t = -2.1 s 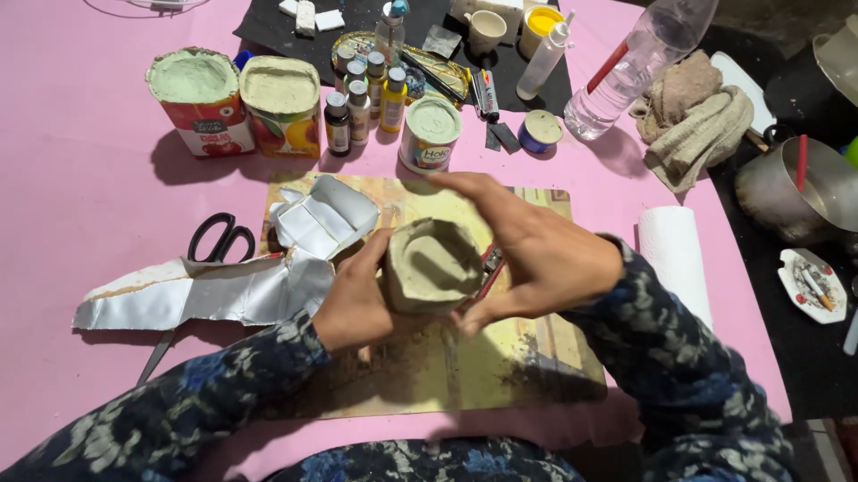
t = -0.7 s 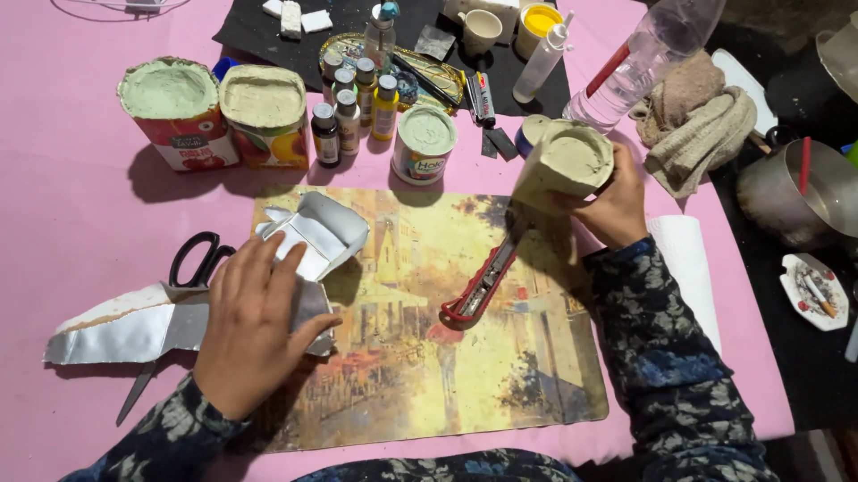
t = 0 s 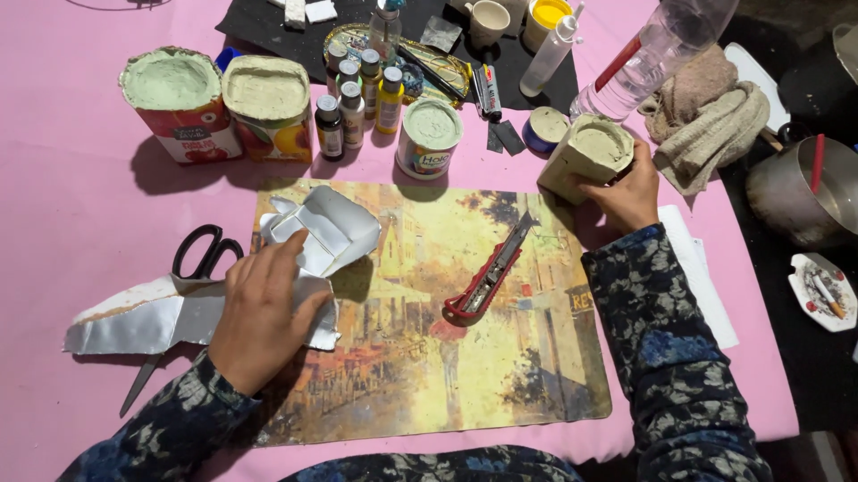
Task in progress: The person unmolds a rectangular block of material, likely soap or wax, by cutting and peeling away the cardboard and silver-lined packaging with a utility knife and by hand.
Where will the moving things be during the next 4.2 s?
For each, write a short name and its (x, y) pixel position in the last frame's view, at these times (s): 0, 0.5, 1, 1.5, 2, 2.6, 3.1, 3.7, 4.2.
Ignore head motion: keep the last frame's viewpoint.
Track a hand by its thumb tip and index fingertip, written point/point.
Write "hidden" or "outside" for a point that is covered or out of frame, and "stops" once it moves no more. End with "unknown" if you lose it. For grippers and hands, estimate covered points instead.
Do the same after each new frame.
torn silver-lined empty carton: (235, 292) (238, 274) (63, 246) (104, 254) stops
red utility knife: (489, 274) (489, 274) (488, 279) (496, 261) (526, 230) (533, 226) (535, 234) (525, 237) (531, 248)
pale block in yellow-orange juice carton: (269, 106) (269, 106) (269, 106) (269, 106) (286, 105) (266, 40) (409, 279) (409, 278) (413, 294)
left hand: (328, 300)/(303, 231) (316, 291)/(306, 227) (72, 254)/(17, 206) (231, 212)/(206, 148) (272, 142)/(296, 32) (242, 94)/(252, 42) (363, 325)/(429, 252) (418, 357)/(382, 212) (429, 368)/(359, 249)
right hand: (574, 180)/(614, 137) (558, 203)/(602, 154) (513, 287)/(504, 250) (509, 268)/(494, 243) (526, 248)/(526, 211) (521, 248)/(523, 213) (516, 265)/(515, 248) (518, 241)/(523, 226) (512, 240)/(521, 241)

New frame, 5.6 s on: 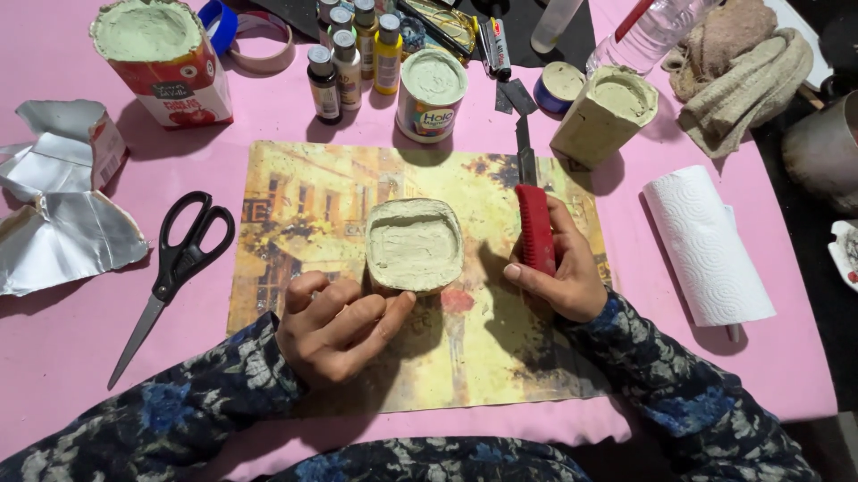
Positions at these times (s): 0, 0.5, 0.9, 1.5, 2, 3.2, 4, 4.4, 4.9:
red utility knife: (534, 214) (528, 217) (525, 219) (522, 221) (521, 221) (521, 232) (488, 268) stops
left hand: (380, 311)/(406, 292) (383, 315)/(409, 287) (391, 320)/(411, 297) (385, 321)/(408, 294) (388, 318)/(411, 289) (414, 296)/(376, 224) (442, 309)/(368, 223) (440, 312)/(367, 223) (441, 313)/(371, 229)
right hand: (511, 271)/(524, 197) (507, 273)/(520, 200) (505, 273)/(517, 201) (502, 277)/(514, 205) (500, 276)/(513, 203) (506, 289)/(505, 227) (452, 292)/(449, 288) stops

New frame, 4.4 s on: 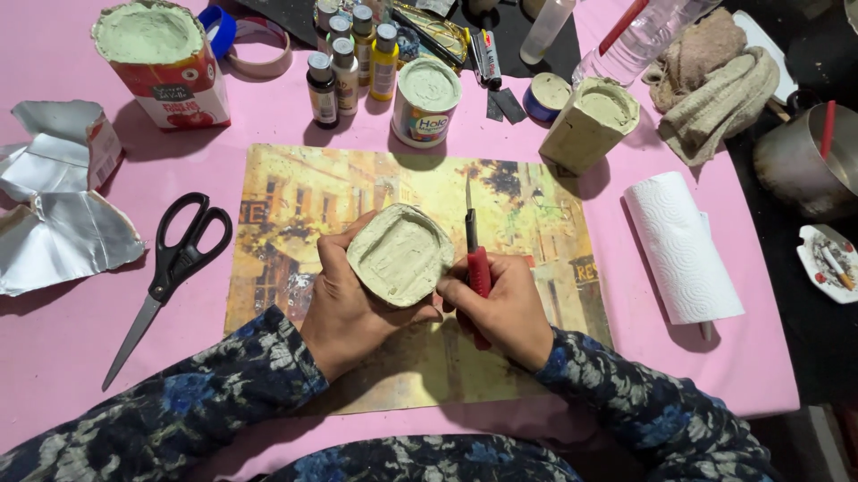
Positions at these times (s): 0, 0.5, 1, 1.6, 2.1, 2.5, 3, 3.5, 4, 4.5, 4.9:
red utility knife: (477, 265) (478, 267) (480, 270) (478, 267) (476, 274) (474, 283) (480, 272) (482, 261) (494, 282) (526, 289) (544, 260)
left hand: (437, 311)/(367, 224) (438, 312)/(370, 229) (436, 308)/(371, 236) (436, 309)/(368, 233) (433, 300)/(372, 231) (429, 296)/(371, 236) (428, 297)/(370, 227) (419, 300)/(365, 225) (407, 312)/(370, 221) (398, 308)/(376, 212) (398, 309)/(386, 212)
right hand: (444, 284)/(445, 289) (448, 287)/(443, 293) (448, 287)/(442, 293) (449, 287)/(451, 297) (443, 291)/(453, 294) (439, 297)/(448, 300) (441, 288)/(452, 298) (457, 286)/(461, 285) (471, 314)/(490, 268) (506, 295)/(500, 268) (469, 293)/(501, 272)

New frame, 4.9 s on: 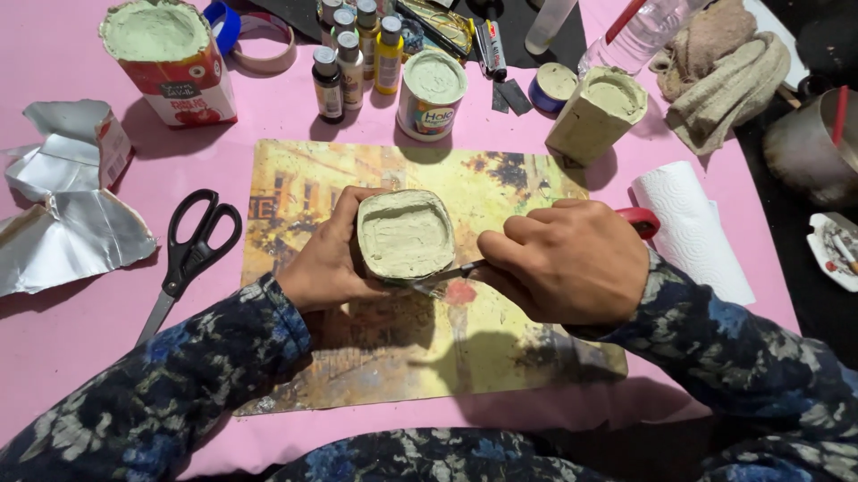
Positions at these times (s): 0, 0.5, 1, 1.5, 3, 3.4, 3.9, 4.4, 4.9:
red utility knife: (550, 244) (542, 233) (538, 229) (549, 245) (458, 303) (464, 301) (493, 304) (539, 206) (549, 227)
left hand: (405, 295)/(392, 200) (409, 289)/(392, 197) (407, 287)/(391, 194) (408, 288)/(394, 196) (408, 294)/(388, 202) (404, 294)/(388, 200) (405, 295)/(388, 200) (405, 291)/(381, 201) (409, 286)/(376, 193)
right hand: (475, 277)/(507, 257) (464, 266)/(490, 244) (459, 260)/(488, 239) (463, 269)/(489, 253) (434, 302)/(426, 279) (440, 307)/(429, 289) (463, 300)/(460, 286) (501, 213)/(536, 182) (436, 277)/(431, 279)

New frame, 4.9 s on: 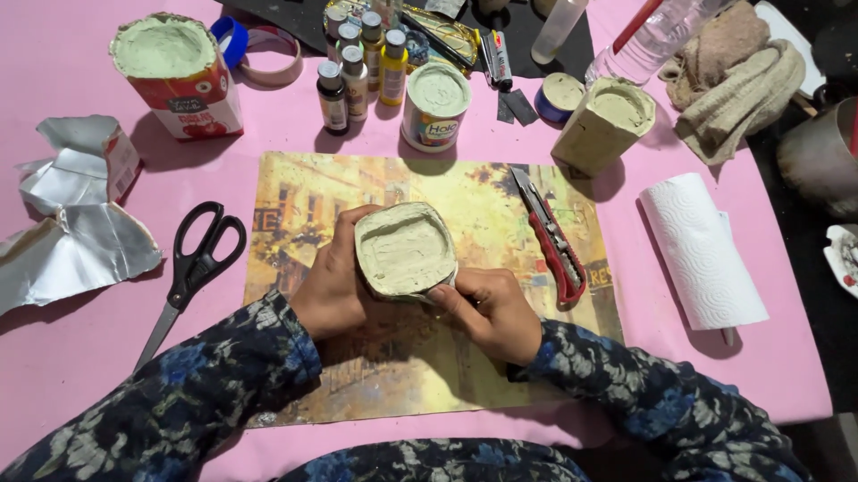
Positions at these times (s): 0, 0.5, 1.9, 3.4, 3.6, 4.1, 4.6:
left hand: (412, 300)/(379, 207) (407, 299)/(385, 222) (408, 306)/(384, 224) (404, 301)/(390, 222) (403, 300)/(390, 225) (396, 305)/(393, 199) (393, 343)/(386, 334)
right hand: (438, 291)/(433, 292) (450, 303)/(439, 303) (447, 301)/(438, 301) (446, 315)/(459, 329) (452, 312)/(471, 323) (429, 328)/(429, 323) (429, 323)/(426, 325)

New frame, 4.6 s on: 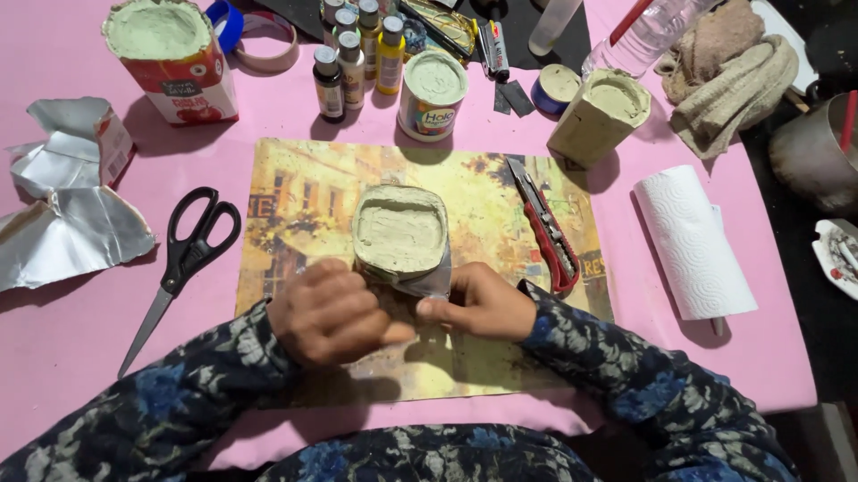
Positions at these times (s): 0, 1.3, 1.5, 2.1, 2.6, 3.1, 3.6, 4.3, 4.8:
pale block in yellow-orange juice carton: (401, 234) (404, 233) (403, 233) (401, 233) (398, 232) (398, 232) (408, 241) (433, 239) (428, 238)
left hand: (386, 331)/(379, 320) (401, 301)/(418, 283) (379, 296)/(413, 279) (368, 296)/(385, 275) (348, 295)/(367, 277) (389, 285)/(364, 295) (367, 306)/(347, 313) (350, 287)/(336, 233) (370, 271)/(384, 233)
right hand: (422, 311)/(419, 314) (418, 307)/(412, 296) (418, 303)/(407, 287) (417, 291)/(423, 299) (427, 285)/(423, 285) (423, 283)/(416, 287) (446, 289)/(469, 293) (436, 312)/(493, 201) (412, 294)/(505, 192)

